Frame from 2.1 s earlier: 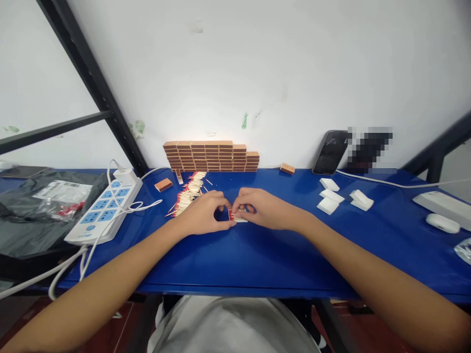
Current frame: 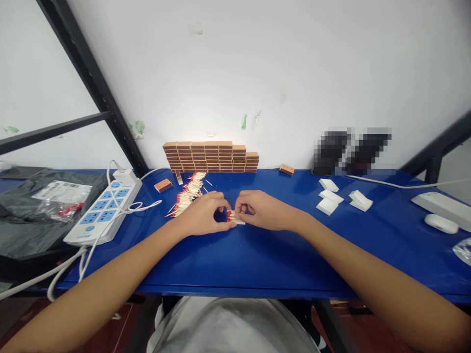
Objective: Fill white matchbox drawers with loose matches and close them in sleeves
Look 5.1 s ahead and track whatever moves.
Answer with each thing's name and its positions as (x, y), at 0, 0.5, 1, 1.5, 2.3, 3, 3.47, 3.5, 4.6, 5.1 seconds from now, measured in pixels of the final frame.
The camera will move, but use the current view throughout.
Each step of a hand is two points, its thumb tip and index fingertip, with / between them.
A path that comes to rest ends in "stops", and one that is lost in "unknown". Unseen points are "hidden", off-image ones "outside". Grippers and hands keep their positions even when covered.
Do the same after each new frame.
white matchbox drawer filled with matches: (236, 218) (236, 218) (235, 218) (234, 218) (236, 218) (236, 212) (230, 199) (230, 198) (226, 199) hidden
orange matchbox sleeve: (287, 170) (287, 170) (287, 170) (287, 170) (287, 170) (286, 169) (273, 173) (268, 176) (236, 197) (232, 210)
left hand: (236, 225)/(229, 217) (237, 225)/(226, 218) (235, 225)/(228, 216) (235, 226)/(227, 218) (234, 227)/(229, 217) (234, 220)/(230, 212) (229, 206)/(226, 199) (229, 205)/(225, 198) (232, 209)/(229, 191) (233, 228)/(233, 197)
right hand: (239, 216)/(239, 218) (236, 215)/(237, 216) (234, 217)/(236, 215) (235, 219)/(236, 217) (238, 212)/(239, 213) (279, 171)/(280, 168) (272, 180)/(274, 173) (269, 184)/(269, 175) (242, 206)/(238, 192) (241, 219)/(232, 204)

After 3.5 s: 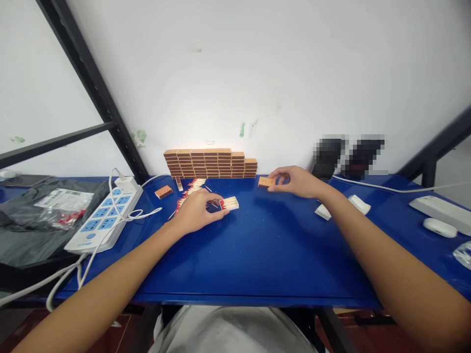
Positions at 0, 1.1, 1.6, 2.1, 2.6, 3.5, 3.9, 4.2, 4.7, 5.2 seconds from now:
orange matchbox sleeve: (266, 182) (236, 203) (231, 216) (232, 196) (232, 198) (256, 164) (252, 159) stops
white matchbox drawer: (331, 202) (331, 202) (331, 202) (331, 202) (331, 202) (331, 202) (331, 202) (331, 202) (331, 202) (276, 195)
left hand: (228, 211)/(225, 204) (232, 215)/(228, 198) (232, 234)/(232, 203) (229, 204)/(228, 196) (228, 204)/(228, 194) (228, 206)/(227, 197) (173, 178)/(168, 176) (170, 179)/(165, 175) (172, 180)/(166, 178) (188, 185)/(184, 186)
right hand: (268, 189)/(268, 180) (241, 212)/(237, 198) (241, 225)/(231, 210) (239, 191)/(234, 188) (239, 191)/(233, 192) (256, 170)/(261, 162) (252, 162)/(259, 157) (258, 159)/(262, 156) (318, 200)/(323, 194) unknown

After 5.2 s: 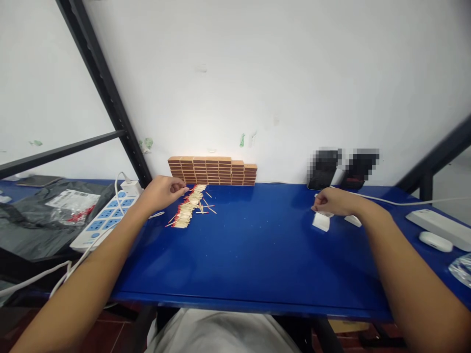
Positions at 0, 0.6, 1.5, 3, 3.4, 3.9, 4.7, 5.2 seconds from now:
white matchbox drawer: (271, 202) (196, 191) (186, 181) (209, 204) (208, 198) (210, 196) (203, 190) (208, 199)
left hand: (189, 190)/(186, 191) (206, 200)/(204, 191) (189, 187)/(184, 185) (212, 210)/(212, 200) (211, 204)/(210, 196) (212, 203)/(210, 194) (204, 194)/(201, 190) (211, 205)/(210, 198)

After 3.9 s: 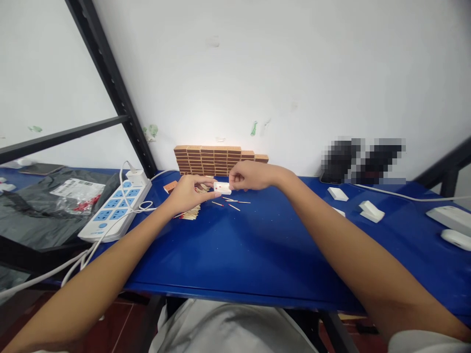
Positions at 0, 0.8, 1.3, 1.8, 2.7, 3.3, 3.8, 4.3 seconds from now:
white matchbox drawer: (222, 187) (214, 181) (220, 191) (220, 186) (209, 180) (210, 181) (211, 182) (219, 191)
left hand: (222, 195)/(219, 185) (213, 185)/(210, 181) (221, 196)/(219, 189) (220, 192)/(217, 184) (210, 183)/(205, 179) (211, 185)/(207, 181) (212, 186)/(208, 179) (218, 196)/(217, 188)
right hand: (233, 190)/(235, 192) (231, 202)/(231, 205) (226, 189)/(225, 193) (230, 188)/(227, 191) (238, 209)/(239, 210) (245, 206)/(244, 207) (235, 210)/(241, 212) (233, 196)/(235, 198)

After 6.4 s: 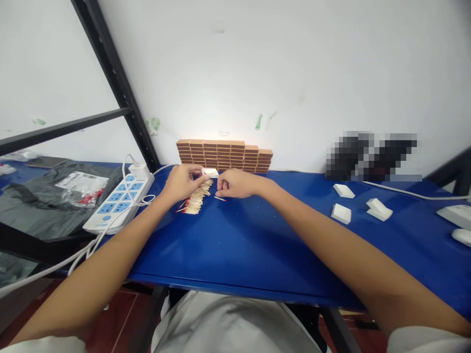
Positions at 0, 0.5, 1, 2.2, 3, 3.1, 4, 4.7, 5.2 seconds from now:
white matchbox drawer: (210, 173) (214, 178) (216, 174) (207, 171) (209, 172) (209, 171) (213, 176) (221, 181) (219, 179)
red-tipped match: (220, 198) (216, 179) hidden hidden hidden hidden hidden hidden hidden
bunch of red-tipped matches: hidden hidden (192, 208) (194, 210) (196, 212) (198, 213) (219, 194) (221, 179) (219, 177)
left hand: (212, 177)/(208, 175) (215, 184)/(211, 179) (218, 179)/(214, 173) (209, 174)/(203, 171) (210, 176)/(205, 171) (210, 176)/(205, 171) (214, 181)/(212, 177) (221, 186)/(218, 177) (219, 185)/(216, 175)
right hand: (218, 194)/(223, 195) (223, 185)/(216, 186) (216, 170)/(216, 172) (197, 213)/(201, 211) (202, 215)/(202, 213) (205, 213)/(203, 212) (219, 197)/(226, 198) (222, 180)/(224, 179) (226, 177)/(224, 179)

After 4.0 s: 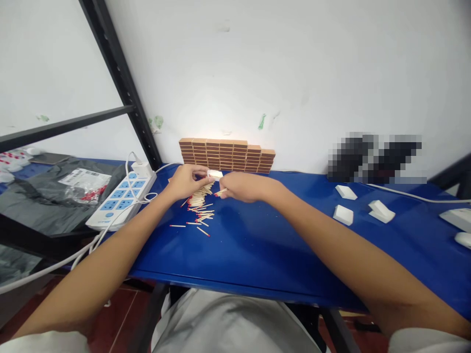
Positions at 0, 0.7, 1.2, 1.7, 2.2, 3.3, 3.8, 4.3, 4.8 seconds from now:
white matchbox drawer: (215, 176) (223, 180) (222, 178) (212, 171) (214, 172) (227, 182) (226, 178) stops
bunch of red-tipped matches: (221, 193) (223, 178) (222, 176) hidden hidden hidden hidden hidden hidden
small bunch of red-tipped matches: (205, 215) (205, 215) (205, 215) (205, 215) (206, 216) (225, 179) hidden hidden hidden
left hand: (217, 180)/(214, 176) (224, 185)/(220, 176) (221, 184)/(218, 174) (214, 175)/(209, 170) (214, 176)/(209, 171) (226, 188)/(225, 179) (225, 183)/(221, 175) stops
right hand: (221, 196)/(228, 197) (224, 179)/(226, 178) (229, 176)/(226, 179) unknown

